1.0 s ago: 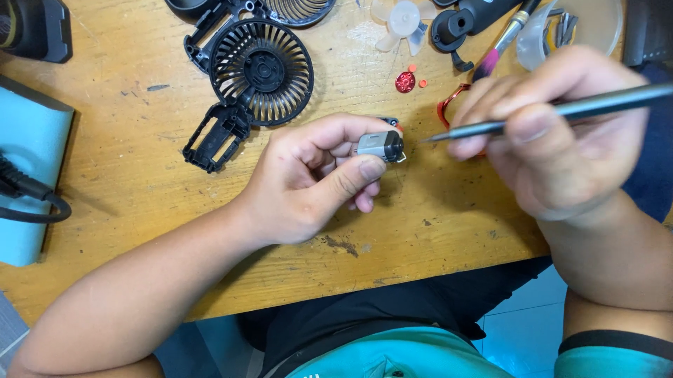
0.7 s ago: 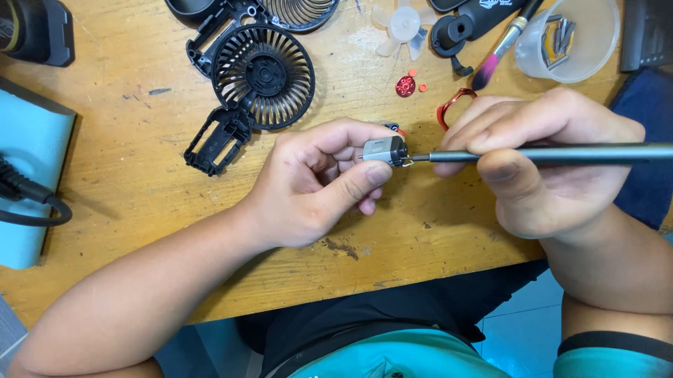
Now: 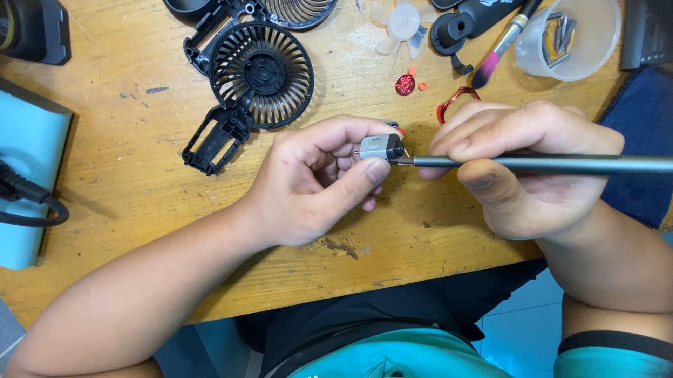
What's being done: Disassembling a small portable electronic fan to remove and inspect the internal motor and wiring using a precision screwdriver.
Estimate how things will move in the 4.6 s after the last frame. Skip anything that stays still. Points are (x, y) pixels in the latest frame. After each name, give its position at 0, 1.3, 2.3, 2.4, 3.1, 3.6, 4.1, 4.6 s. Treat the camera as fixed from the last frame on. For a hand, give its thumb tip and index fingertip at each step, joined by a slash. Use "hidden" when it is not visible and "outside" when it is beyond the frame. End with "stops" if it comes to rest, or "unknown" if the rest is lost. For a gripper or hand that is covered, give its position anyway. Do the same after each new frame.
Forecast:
dark gray precision screwdriver: (542, 165) (533, 162) (554, 214) (554, 217) (529, 230) (509, 236) (501, 240) (512, 242)
small silver motor body: (374, 147) (373, 160) (369, 164) (370, 168) (374, 174) (368, 173) (367, 171) (371, 178)
black motor end cap with wires: (395, 147) (393, 164) (385, 173) (387, 177) (393, 180) (388, 181) (389, 177) (392, 187)
left hand: (381, 171)/(397, 139) (377, 180)/(399, 152) (381, 185)/(393, 144) (382, 193)/(390, 147) (386, 199)/(392, 165) (378, 197)/(385, 163) (377, 193)/(384, 161) (383, 201)/(390, 167)
right hand: (463, 171)/(458, 152) (468, 174)/(457, 162) (479, 196)/(473, 173) (478, 198)/(472, 179) (455, 215)/(451, 195) (447, 228)/(433, 202) (442, 226)/(429, 201) (448, 234)/(433, 208)

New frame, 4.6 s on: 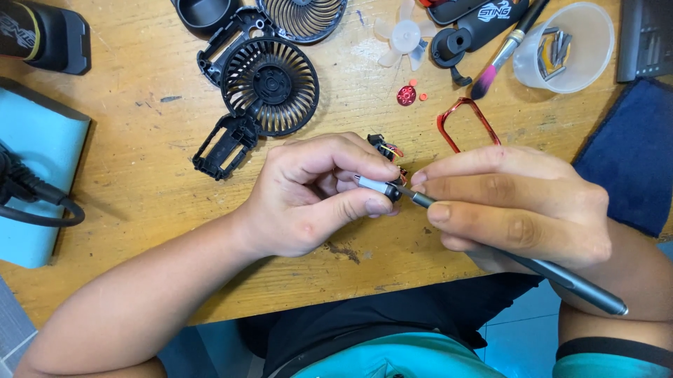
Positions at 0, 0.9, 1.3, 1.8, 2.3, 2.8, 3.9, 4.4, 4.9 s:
dark gray precision screwdriver: (507, 248) (460, 181) (465, 178) (469, 157) (471, 191) (563, 194) (437, 181) stops
small silver motor body: (373, 185) (384, 165) (379, 158) (365, 149) (363, 149) (365, 148) (382, 148) stops
black motor end cap with wires: (393, 193) (404, 170) (407, 165) (425, 169) (443, 173) (460, 177) hidden hidden hidden
left hand: (384, 207)/(391, 174) (383, 184)/(382, 151) (377, 174)/(381, 141) (352, 144)/(379, 130) (352, 139)/(382, 124) (354, 138)/(377, 127) (375, 150)/(386, 131) stops
right hand: (446, 239)/(432, 214) (396, 190)/(430, 170) (400, 183)/(434, 166) (417, 173)/(428, 127) (468, 245)/(434, 185) (479, 240)/(536, 200) (400, 170)/(408, 170) stops

